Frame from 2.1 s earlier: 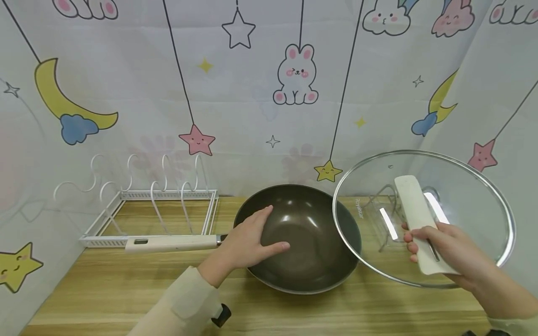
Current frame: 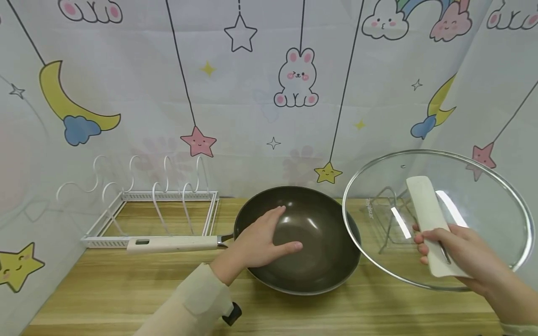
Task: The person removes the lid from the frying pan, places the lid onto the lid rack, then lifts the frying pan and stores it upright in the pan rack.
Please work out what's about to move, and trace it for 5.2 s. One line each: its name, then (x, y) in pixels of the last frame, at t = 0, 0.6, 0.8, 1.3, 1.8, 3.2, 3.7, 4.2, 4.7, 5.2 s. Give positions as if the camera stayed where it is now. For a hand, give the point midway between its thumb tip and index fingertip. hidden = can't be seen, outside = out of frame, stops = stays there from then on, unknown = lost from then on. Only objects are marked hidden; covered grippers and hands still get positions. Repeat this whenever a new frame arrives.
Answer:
glass lid with cream handle: (437, 220) (440, 219) (440, 219) (445, 220) (448, 221) (450, 218) (452, 218) (453, 217) (455, 216) (457, 215)
right hand: (410, 232) (412, 232) (413, 232) (418, 233) (421, 233) (423, 232) (425, 231) stops

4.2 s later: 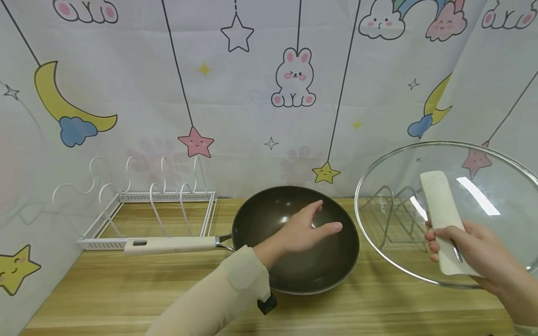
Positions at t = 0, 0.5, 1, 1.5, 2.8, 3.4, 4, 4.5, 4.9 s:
glass lid with cream handle: (450, 216) (451, 215) (454, 214) (457, 214) (465, 214) (465, 213) (468, 214) (471, 215) (473, 214)
right hand: (424, 229) (425, 228) (426, 227) (428, 226) (435, 226) (434, 225) (438, 226) stops

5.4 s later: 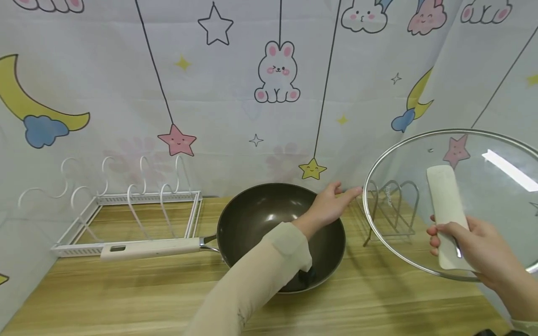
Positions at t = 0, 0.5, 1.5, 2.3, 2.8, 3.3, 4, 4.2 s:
glass lid with cream handle: (456, 207) (457, 206) (466, 205) (468, 203) (470, 205) (480, 206) (484, 204) (484, 202)
left hand: (344, 183) (345, 183) (359, 186) (363, 179) (364, 181) (367, 181) (366, 187) (365, 186)
right hand: (425, 221) (425, 221) (431, 221) (437, 221) (438, 225) (448, 227) stops

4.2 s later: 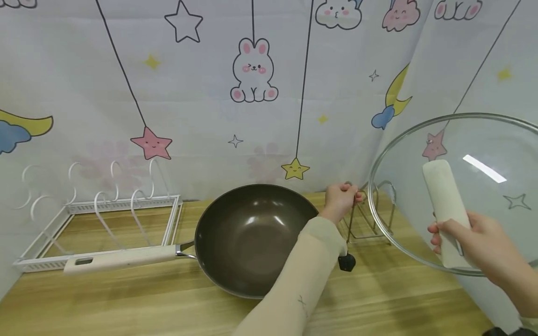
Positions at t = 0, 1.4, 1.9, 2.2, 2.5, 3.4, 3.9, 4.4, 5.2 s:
glass lid with cream handle: (459, 197) (465, 180) (460, 182) (456, 185) (453, 189) (448, 200) (450, 201) (447, 197) (443, 192)
right hand: (426, 219) (429, 208) (422, 212) (416, 218) (412, 221) (403, 230) (406, 229) (400, 225) (395, 220)

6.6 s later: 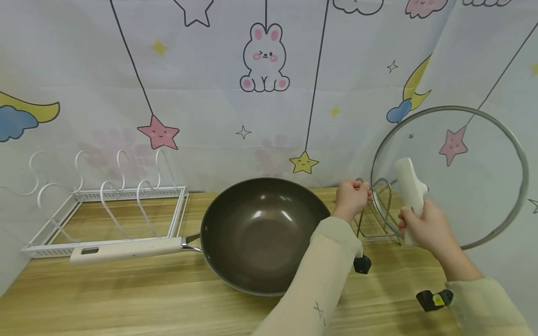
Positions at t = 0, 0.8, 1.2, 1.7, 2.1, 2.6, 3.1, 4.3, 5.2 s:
glass lid with cream handle: (448, 178) (440, 174) (437, 173) (431, 173) (430, 173) (426, 173) stops
right hand: (397, 205) (392, 202) (391, 200) (386, 202) stops

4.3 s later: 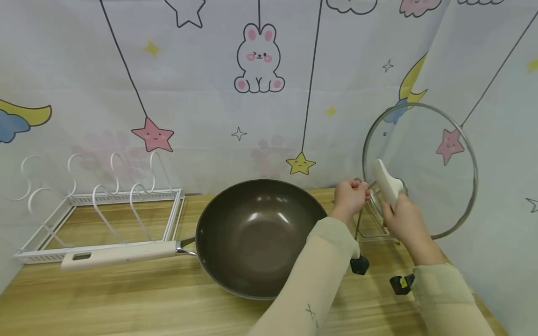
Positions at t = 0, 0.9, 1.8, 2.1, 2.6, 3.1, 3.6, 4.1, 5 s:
left hand: (358, 184) (361, 183) (366, 183) (366, 183) (366, 184) (369, 188) (370, 191) (372, 193) (364, 196)
right hand: (380, 203) (383, 202) (385, 202) (385, 202) (388, 200) (394, 196) (395, 198) (396, 201) (389, 205)

